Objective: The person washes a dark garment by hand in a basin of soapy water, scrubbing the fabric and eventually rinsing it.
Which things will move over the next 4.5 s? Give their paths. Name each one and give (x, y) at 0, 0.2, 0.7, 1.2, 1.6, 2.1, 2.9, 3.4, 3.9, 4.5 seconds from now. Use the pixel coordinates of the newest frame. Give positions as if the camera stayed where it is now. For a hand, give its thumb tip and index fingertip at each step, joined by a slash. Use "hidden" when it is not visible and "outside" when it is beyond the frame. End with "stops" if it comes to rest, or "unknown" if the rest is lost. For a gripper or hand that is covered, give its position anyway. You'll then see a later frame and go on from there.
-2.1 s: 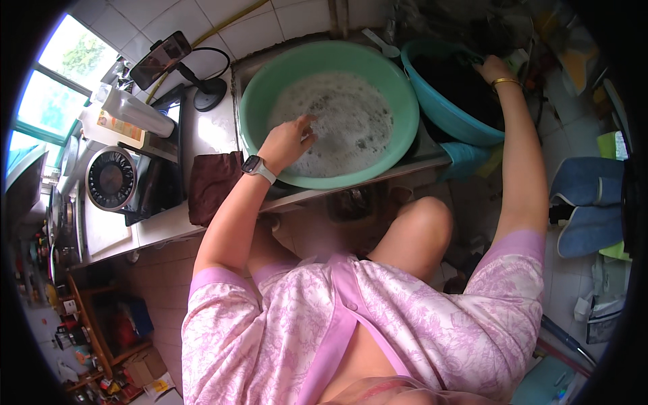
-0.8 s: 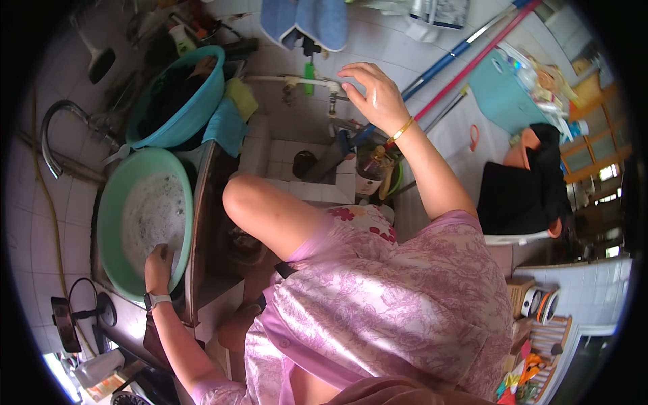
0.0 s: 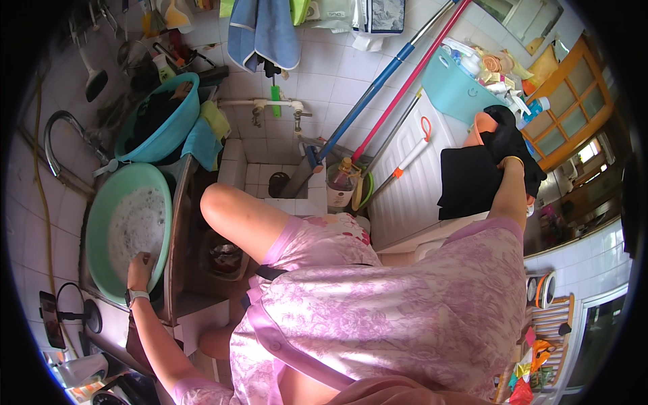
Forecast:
black garment: (488, 167) (495, 165) (531, 117) outside (171, 224) (216, 233) (169, 314) (190, 246) (187, 236) (276, 295)
left hand: (152, 257)/(148, 255) (151, 256)/(148, 252) (152, 254)/(148, 250) (133, 244)/(127, 237) (141, 245)/(131, 208) (187, 265)/(176, 250) (178, 223)/(157, 196) (100, 190)/(103, 178) (82, 186)/(89, 170) outside
right hand: (498, 162)/(506, 166) (509, 153)/(517, 157) unknown

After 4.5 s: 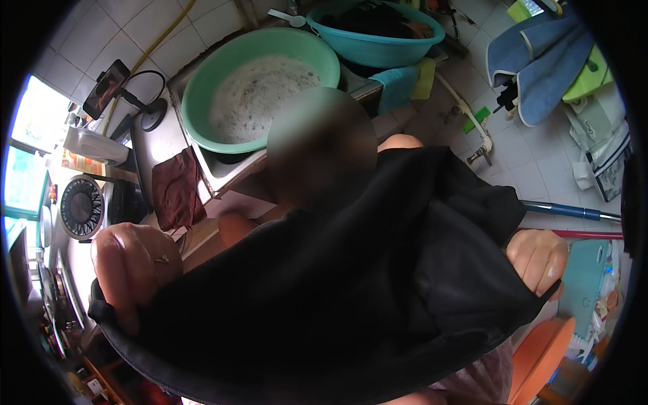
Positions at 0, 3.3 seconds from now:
black garment: (339, 289) (421, 149)

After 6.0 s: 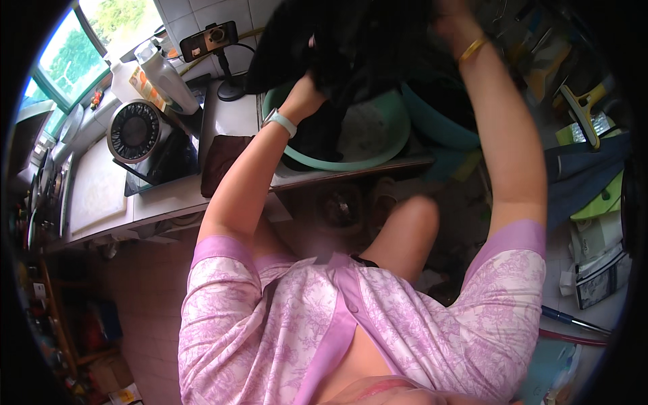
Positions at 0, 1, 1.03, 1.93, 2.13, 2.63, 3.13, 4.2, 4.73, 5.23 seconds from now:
black garment: (349, 56) (339, 147) (337, 147) (340, 134) (340, 141) (347, 149) (340, 133) (340, 128) (344, 130) (339, 142)
left hand: (334, 88)/(323, 66) (339, 131)/(336, 118) (337, 131)/(333, 119) (322, 127)/(316, 112) (332, 128)/(338, 103) (338, 112)/(338, 108) (324, 126)/(324, 110) (322, 105)/(325, 91) (335, 130)/(337, 103) (329, 148)/(341, 118)
right hand: outside (348, 128)/(353, 116) (349, 127)/(352, 117) (368, 121)/(366, 106) (357, 135)/(351, 116) (361, 114)/(360, 112) (360, 130)/(354, 112) (368, 103)/(365, 96) (364, 145)/(359, 134) (350, 151)/(346, 139)

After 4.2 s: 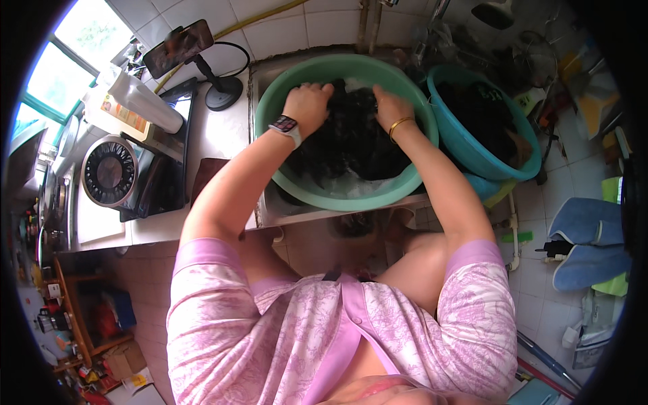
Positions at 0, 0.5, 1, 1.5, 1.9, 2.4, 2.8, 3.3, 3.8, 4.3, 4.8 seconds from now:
black garment: (346, 137) (350, 146) (346, 152) (356, 157) (359, 133) (353, 116) (346, 121) (345, 152) (339, 144) (337, 158) (347, 148)
left hand: (323, 111)/(327, 93) (337, 150)/(340, 115) (334, 159)/(349, 121) (344, 152)/(349, 143) (344, 181)/(335, 160) (328, 136)/(323, 97) (313, 117)/(304, 98) (338, 109)/(326, 114) (324, 89)/(323, 97) (326, 126)/(323, 124) (334, 155)/(338, 148)
right hand: (381, 105)/(377, 96) (373, 165)/(368, 152) (358, 163)/(354, 148) (345, 107)/(352, 100) (363, 83)/(365, 67) (368, 48)/(359, 32) (382, 76)/(385, 68) (356, 111)/(367, 110) (331, 91)/(346, 106) (345, 158)/(372, 154) (355, 167)/(363, 154)

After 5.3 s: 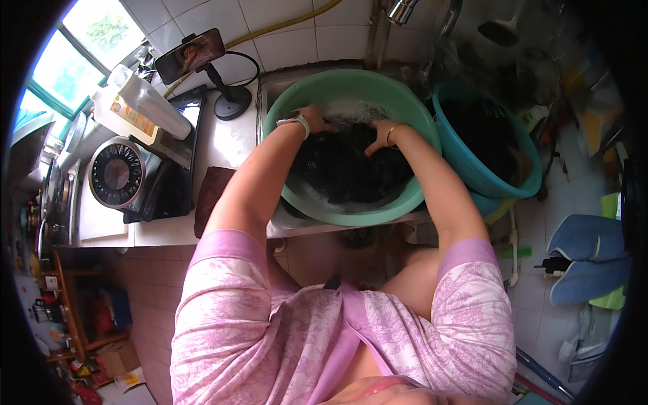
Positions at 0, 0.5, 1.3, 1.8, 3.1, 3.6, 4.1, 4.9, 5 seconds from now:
black garment: (349, 164) (345, 159) (349, 176) (352, 172) (357, 168) (351, 151) (339, 162) (350, 177) (350, 178)
left hand: (335, 130)/(314, 110) (323, 128)/(320, 113) (335, 161)/(352, 127) (336, 148)/(348, 123) (333, 151)/(335, 119) (337, 123)/(333, 101) (314, 161)/(319, 129) (346, 132)/(347, 117) (346, 127)/(347, 114)
right hand: (367, 154)/(374, 128) (369, 144)/(369, 135) (359, 146)/(362, 128) (369, 112)/(371, 106) (378, 152)/(388, 139) (369, 108)/(373, 89) (369, 166)/(364, 150) (360, 133)/(364, 134) (361, 131)/(364, 133)

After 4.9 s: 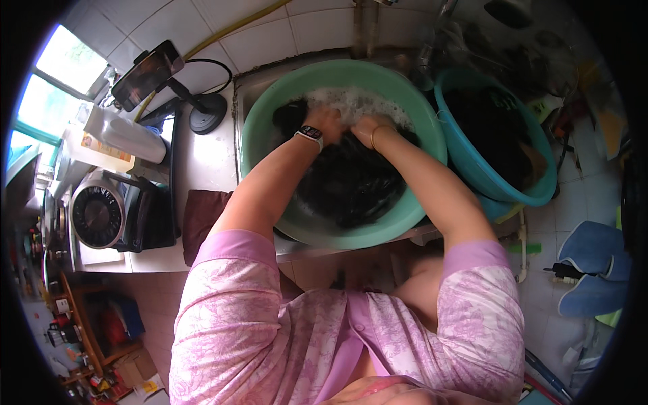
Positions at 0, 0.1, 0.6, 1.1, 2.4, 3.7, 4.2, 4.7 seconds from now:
left hand: (342, 127)/(342, 111) (342, 122)/(342, 108) (348, 132)/(335, 114) (320, 186)/(340, 136) (315, 189)/(323, 154) (315, 173)/(323, 144) (330, 182)/(346, 139) (337, 144)/(337, 123)
right hand: (357, 129)/(362, 129) (359, 126)/(362, 128) (361, 130)/(366, 122) (355, 172)/(359, 130) (358, 214)/(357, 191) (355, 156)/(348, 147) (369, 192)/(368, 143) (365, 146)/(375, 130)

